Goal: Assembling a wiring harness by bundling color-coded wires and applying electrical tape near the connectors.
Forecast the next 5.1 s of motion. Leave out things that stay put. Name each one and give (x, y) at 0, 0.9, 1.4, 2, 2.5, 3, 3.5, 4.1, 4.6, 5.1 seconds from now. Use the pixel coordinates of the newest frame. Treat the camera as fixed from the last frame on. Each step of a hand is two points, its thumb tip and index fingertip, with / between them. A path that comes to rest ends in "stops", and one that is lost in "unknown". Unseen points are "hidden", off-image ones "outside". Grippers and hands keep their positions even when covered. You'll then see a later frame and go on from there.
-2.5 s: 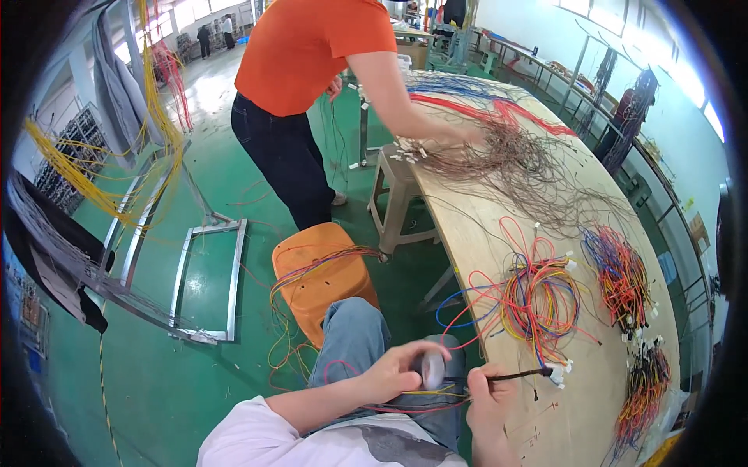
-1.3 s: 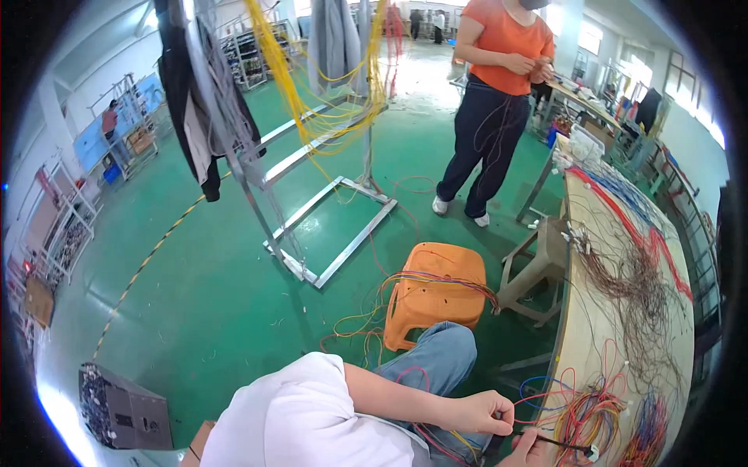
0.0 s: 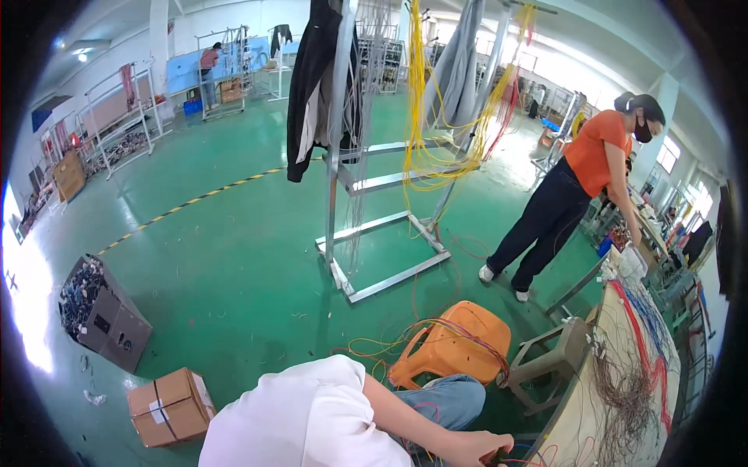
black electrical tape roll: hidden (496, 440) (479, 446) outside outside outside hidden hidden hidden outside
multicolored wiring harness with white connectors: (505, 458) (498, 460) (487, 462) (464, 444) (441, 428) (429, 435) (385, 442) (413, 461) outside outside
left hand: outside/(508, 452) (484, 459)/(499, 426) (494, 437)/(491, 447) (466, 444)/(461, 442) (486, 387)/(482, 395) (457, 416)/(460, 419) outside/(433, 466) outside (469, 448)/(468, 445) (490, 463)/(493, 459)
right hand: (508, 461)/(502, 462) (505, 454)/(499, 458) (500, 462)/outside (450, 455)/(456, 453) outside outside outside outside outside outside

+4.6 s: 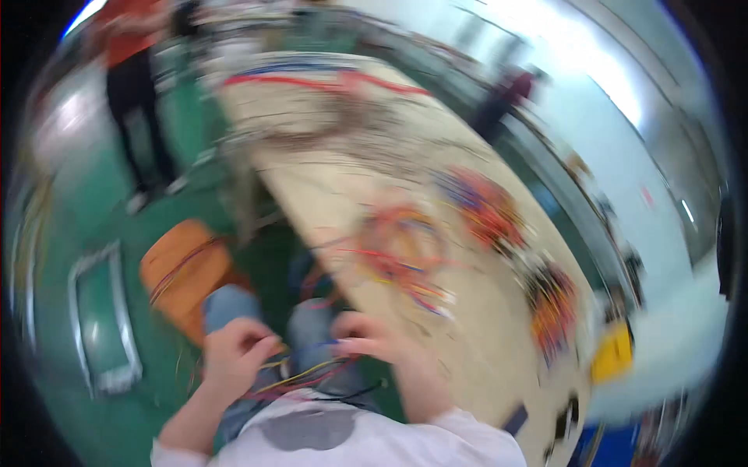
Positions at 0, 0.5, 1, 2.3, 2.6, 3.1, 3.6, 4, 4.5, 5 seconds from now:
black electrical tape roll: hidden (329, 323) (304, 331) (310, 330) (298, 332) (299, 359) (290, 349) (276, 348) (269, 331) (273, 330)
multicolored wiring harness with white connectors: (298, 374) (304, 343) (278, 355) (284, 355) (287, 360) (284, 362) (287, 364) (284, 363) (278, 363) (288, 364)
left hand: (278, 338)/(274, 337) (302, 326)/(299, 321) (239, 305)/(277, 315) (276, 344)/(281, 331) (285, 349)/(285, 343) (281, 350)/(280, 352) (286, 346)/(285, 347) (269, 345)/(265, 342) (271, 355)/(269, 345) (282, 357)/(277, 350)
right hand: (348, 351)/(340, 344) (325, 336)/(328, 319) (297, 346)/(300, 333) (308, 343)/(307, 333) (298, 345)/(296, 336) (297, 344)/(287, 342) (291, 342)/(283, 332) (292, 349)/(293, 343) (311, 347)/(300, 322) (285, 324)/(280, 303)

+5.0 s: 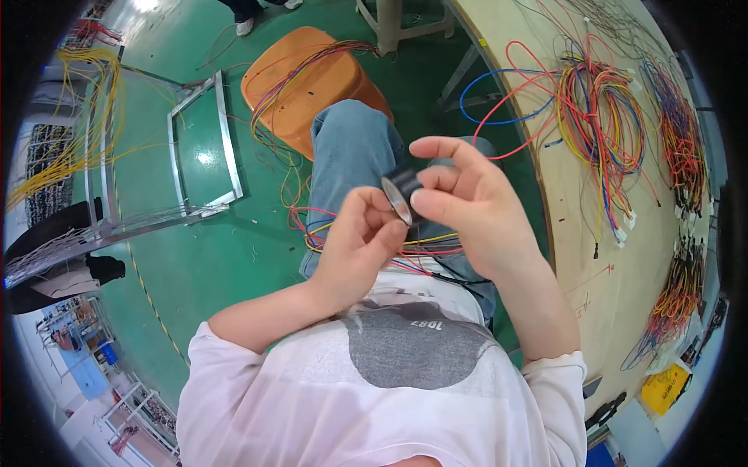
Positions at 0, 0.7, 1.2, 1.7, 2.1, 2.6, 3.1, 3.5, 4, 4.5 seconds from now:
black electrical tape roll: (402, 195) (464, 258) (541, 280) (586, 294) (608, 301) (607, 297) (607, 297) hidden hidden hidden
multicolored wiring harness with white connectors: (411, 245) (406, 235) (416, 227) (391, 242) (423, 250) (422, 243) (444, 236) (222, 148) (146, 164) (111, 171)
left hand: (406, 234)/(401, 219) (445, 226)/(451, 239) (425, 240)/(418, 235) (361, 253)/(353, 264) (456, 222)/(445, 213) (479, 212)/(476, 199) (473, 194)/(471, 211) (257, 152)/(282, 192) (166, 153)/(177, 145) (115, 142)/(125, 130)
right hand: (424, 194)/(421, 152) (478, 263)/(480, 243) (432, 255)/(429, 261) (509, 312)/(509, 316) (607, 297)/(618, 289) (501, 266)/(515, 260) (503, 185)/(497, 186) (211, 58)/(203, 74) (95, 129)/(101, 139) (59, 123)/(86, 153)

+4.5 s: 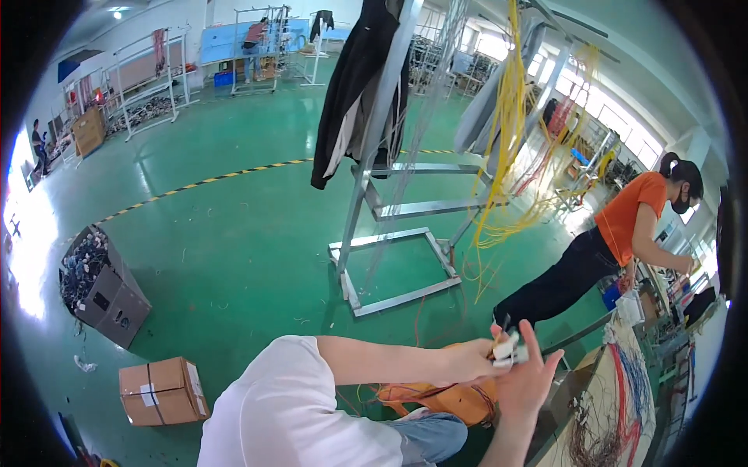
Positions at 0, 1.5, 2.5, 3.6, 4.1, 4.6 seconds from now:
multicolored wiring harness with white connectors: (497, 356) outside (506, 404) (486, 386) (489, 388) (479, 357)
left hand: (513, 370)/(514, 371) (519, 429)/(490, 436) (503, 423)/(486, 422) (510, 369)/(496, 379) (505, 362)/(489, 370) (489, 314)/(479, 327)
right hand: (550, 351)/(513, 330) outside (487, 430)/(480, 443) (501, 395)/(493, 399) (533, 423)/(520, 427) (557, 446)/(548, 452)

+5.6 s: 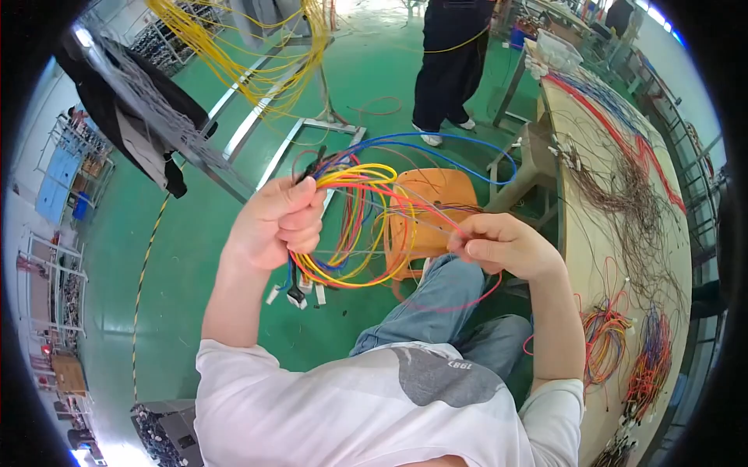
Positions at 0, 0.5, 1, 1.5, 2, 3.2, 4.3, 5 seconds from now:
multicolored wiring harness with white connectors: (351, 222) (282, 187) (382, 178) (290, 173) (341, 144) (397, 143) (261, 171) (442, 194)
left hand: (304, 172)/(305, 201) (262, 148)/(270, 161) (375, 156)/(378, 177) (241, 134)/(243, 150) (297, 90)/(287, 130) (415, 98)/(416, 119) (229, 127)/(239, 136) (457, 149)/(444, 168)
right hand: (469, 242)/(456, 239) (530, 249)/(527, 258) (446, 243)/(452, 253) (541, 299)/(543, 302) (536, 180)/(545, 154) (499, 198)/(503, 215) (565, 231)/(563, 240) (513, 168)/(512, 179)

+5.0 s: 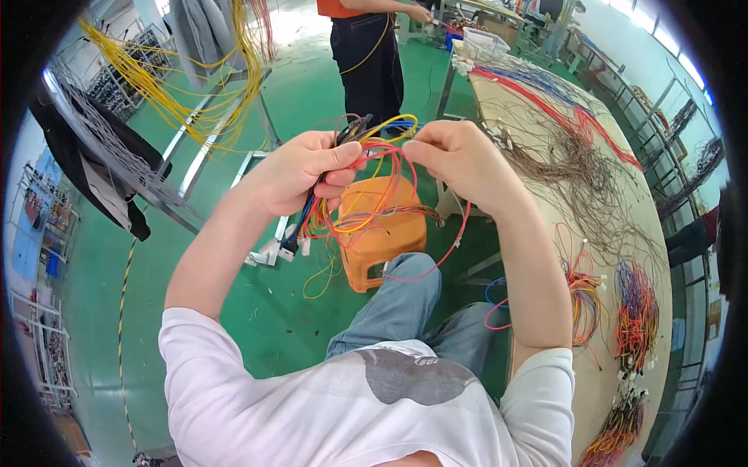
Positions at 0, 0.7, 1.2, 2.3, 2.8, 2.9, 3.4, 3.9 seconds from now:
multicolored wiring harness with white connectors: (356, 187) (430, 252) (406, 214) (390, 192) (412, 203) (417, 207) (431, 227) (427, 241)
left hand: (362, 146)/(354, 165) (424, 272)/(415, 245) (402, 194)/(399, 181) (407, 215)/(406, 191) (420, 226)/(420, 199) (425, 226)/(423, 201) (436, 240)/(430, 214) (445, 235)/(424, 231)
right hand: (417, 151)/(421, 163) (420, 227)/(424, 244) (414, 225)/(411, 208) (420, 197)/(423, 202) (441, 202)/(443, 183) (446, 205)/(446, 184) (458, 213)/(462, 207) (459, 200)/(463, 211)

